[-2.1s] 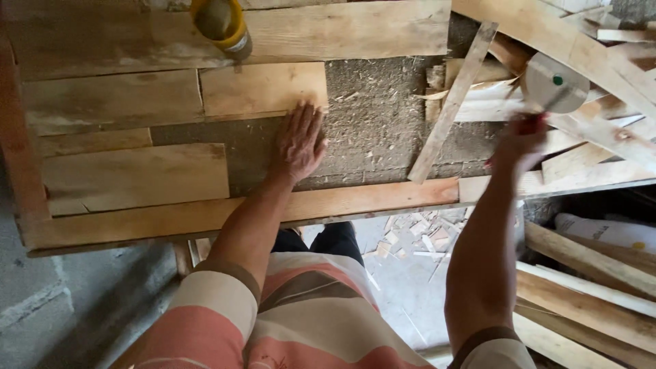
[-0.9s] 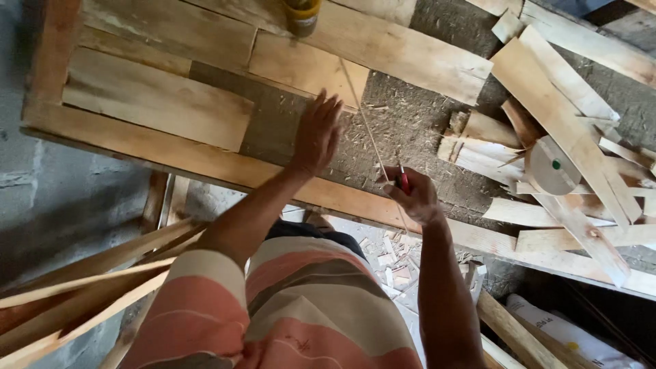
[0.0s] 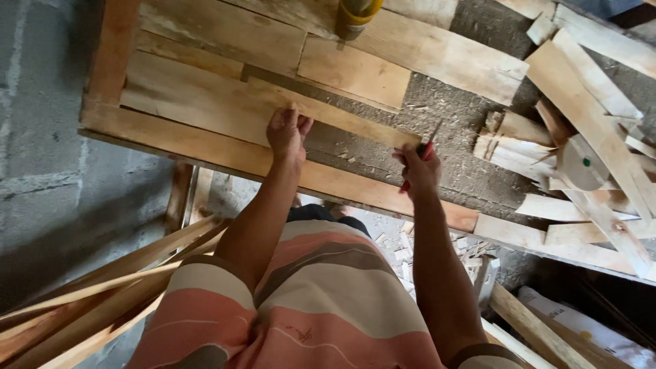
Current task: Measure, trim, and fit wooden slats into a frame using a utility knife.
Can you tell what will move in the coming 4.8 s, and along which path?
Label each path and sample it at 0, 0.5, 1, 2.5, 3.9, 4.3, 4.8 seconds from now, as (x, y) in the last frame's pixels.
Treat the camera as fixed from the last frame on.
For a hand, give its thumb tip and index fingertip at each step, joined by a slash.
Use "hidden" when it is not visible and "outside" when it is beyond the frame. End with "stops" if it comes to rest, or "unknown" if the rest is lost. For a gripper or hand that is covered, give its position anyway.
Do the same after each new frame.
red utility knife: (425, 152) (412, 141) (410, 134) (408, 130) (409, 131) (409, 134) (374, 133)
narrow wooden slat: (333, 116) (328, 102) (328, 99) (327, 94) (332, 96) (334, 98) (332, 91)
left hand: (293, 104)/(297, 109) (263, 102)/(257, 96) (263, 101)/(255, 84) (267, 98)/(258, 79) (331, 127)/(337, 118) (356, 131)/(369, 114) (360, 126)/(371, 113)
right hand: (405, 145)/(403, 151) (399, 129)/(401, 129) (398, 123)/(399, 128) (397, 124)/(405, 129) (394, 129)/(411, 131) (392, 133)/(412, 136) (376, 138)/(380, 129)

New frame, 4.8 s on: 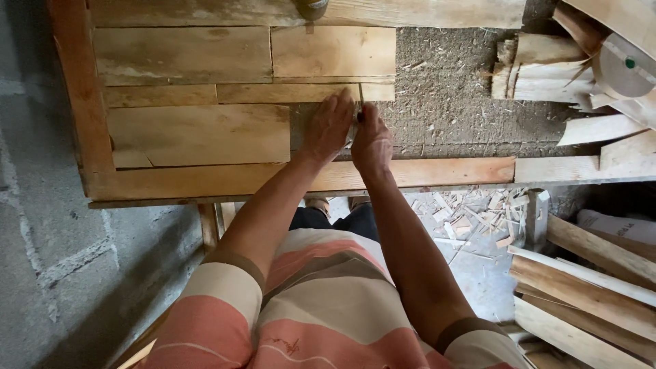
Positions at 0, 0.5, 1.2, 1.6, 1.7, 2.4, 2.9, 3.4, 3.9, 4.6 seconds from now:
red utility knife: (362, 114) (360, 113) (359, 115) (360, 122) (360, 124) (364, 116) (362, 112) (361, 106) (366, 132) (404, 95)
left hand: (345, 112)/(351, 95) (347, 120)/(352, 94) (342, 119)/(348, 94) (342, 118)/(349, 93) (342, 120)/(351, 94) (343, 118)/(351, 87) (345, 116)/(352, 91) (342, 121)/(344, 97) (338, 120)/(350, 98) (339, 127)/(350, 101)
right hand: (366, 118)/(366, 107) (362, 117)/(366, 103) (363, 128)/(363, 105) (362, 131)/(359, 112) (363, 135)/(362, 118) (365, 122)/(368, 109) (362, 115)/(366, 101) (362, 113)/(363, 107) (367, 138)/(365, 127) (388, 98)/(390, 100)

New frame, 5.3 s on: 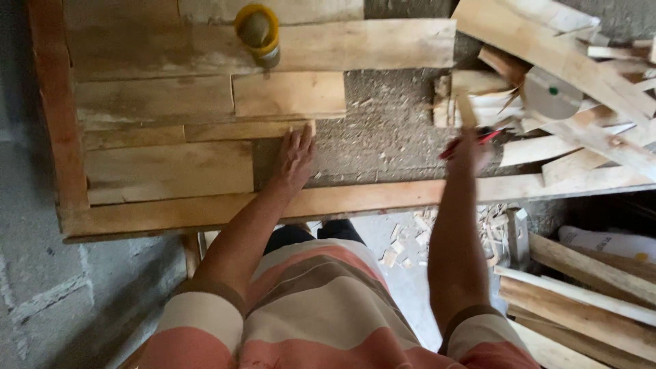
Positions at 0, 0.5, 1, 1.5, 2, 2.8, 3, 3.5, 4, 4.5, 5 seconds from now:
red utility knife: (477, 140) (448, 138) (418, 136) (455, 97) (472, 102) (508, 105) (504, 136) (491, 146) (492, 145) (465, 142) (458, 148)
short strip of paper tape: hidden hidden hidden hidden hidden (473, 116) (457, 129) (454, 134) (456, 134) (458, 122) (401, 141)
left hand: (308, 156)/(312, 138) (312, 150)/(309, 135) (308, 154)/(310, 135) (362, 150)/(362, 150) (416, 122)/(418, 121) (450, 138)/(456, 135) (455, 141)/(462, 134) (455, 145)/(465, 132) (457, 146)/(466, 131) (458, 147)/(464, 109) (411, 147)/(407, 137)
right hand: (468, 125)/(468, 133) (542, 86)/(548, 84) (413, 134)/(418, 131) (456, 97)/(460, 95) (461, 108)/(468, 105) (497, 113)/(504, 102) (508, 141)/(502, 132) (493, 149)/(488, 139) (494, 145)/(488, 139) (468, 145)/(463, 142) (455, 150)/(463, 135)

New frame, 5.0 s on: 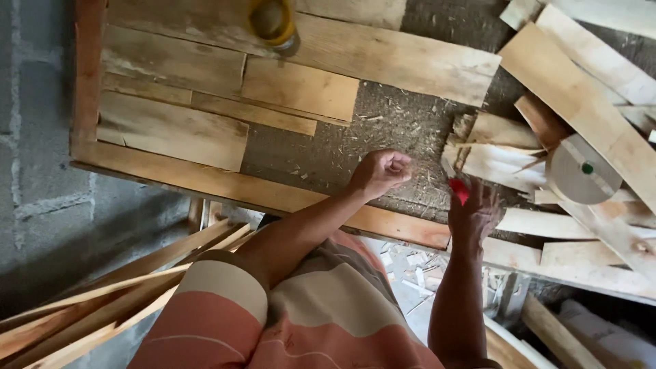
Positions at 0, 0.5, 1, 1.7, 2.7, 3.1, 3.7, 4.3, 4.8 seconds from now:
short strip of paper tape: (400, 165) (348, 122) (281, 63) (286, 30) (290, 34) (278, 30) (283, 31) (276, 37) (263, 66)
left hand: (408, 175)/(408, 162) (356, 123)/(354, 99) (275, 54)/(231, 12) (281, 23)/(263, 37) (280, 20)/(267, 34) (263, 21)/(261, 19) (272, 33)/(275, 40) (261, 37)/(251, 26) (248, 77)/(254, 75)
right hand: (454, 191)/(468, 179) (362, 127)/(358, 120) (296, 65)/(300, 62) (292, 31)/(309, 24) (299, 37)/(319, 25) (295, 28)/(311, 10) (297, 30)/outside (295, 20)/(315, 17) (280, 53)/(285, 48)

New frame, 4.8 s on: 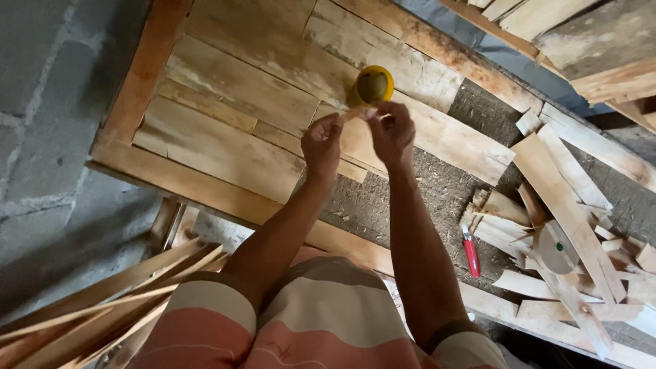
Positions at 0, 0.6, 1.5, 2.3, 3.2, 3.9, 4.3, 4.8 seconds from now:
short strip of paper tape: (355, 114) (310, 134) (288, 134) (292, 132) (293, 127) (291, 132) (293, 129) hidden
left hand: (339, 119)/(339, 117) (274, 153)/(271, 144) (290, 166)/(289, 151) (295, 168)/(291, 146) (293, 164)/(291, 147) (290, 163)/(289, 151) (290, 163)/(289, 150) (281, 152)/(289, 143)
right hand: (377, 109)/(381, 106) (323, 129)/(324, 127) (295, 126)/(296, 125) (293, 125)/(298, 124) (300, 117)/(303, 115) (293, 121)/(301, 122) (302, 125)/(303, 124) (295, 133)/(303, 125)

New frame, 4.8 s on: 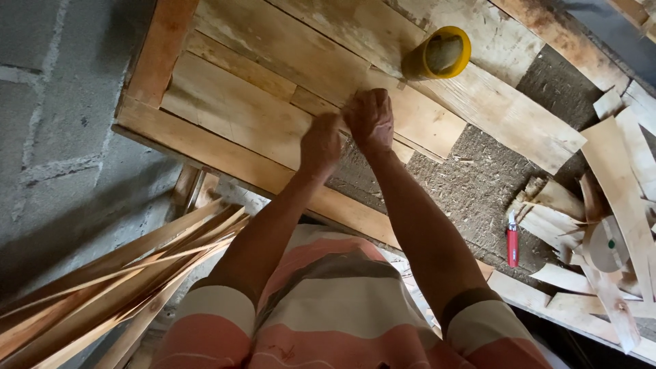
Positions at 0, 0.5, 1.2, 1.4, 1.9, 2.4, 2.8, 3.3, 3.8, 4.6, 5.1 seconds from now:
yellow plastic cup: (440, 54) (440, 54) (440, 54) (436, 49) (435, 46) (368, 88) (357, 92) (356, 97) (367, 84) stops
left hand: (334, 129)/(343, 119) (334, 100)/(331, 68) (337, 99)/(330, 67) (335, 99)/(330, 67) (335, 100)/(330, 67) (336, 100)/(330, 73) (329, 103)/(330, 72) (332, 100)/(332, 71) (331, 105)/(331, 71) (330, 101)/(325, 68) (335, 110)/(325, 69)
right hand: (349, 108)/(359, 99) (345, 113)/(356, 94) (419, 61)/(481, 34) (414, 60)/(469, 26) (418, 55)/(467, 24) (346, 103)/(386, 63) (336, 105)/(377, 67) (335, 109)/(372, 70) (345, 100)/(385, 60) (344, 117)/(388, 58) (355, 127)/(410, 69)

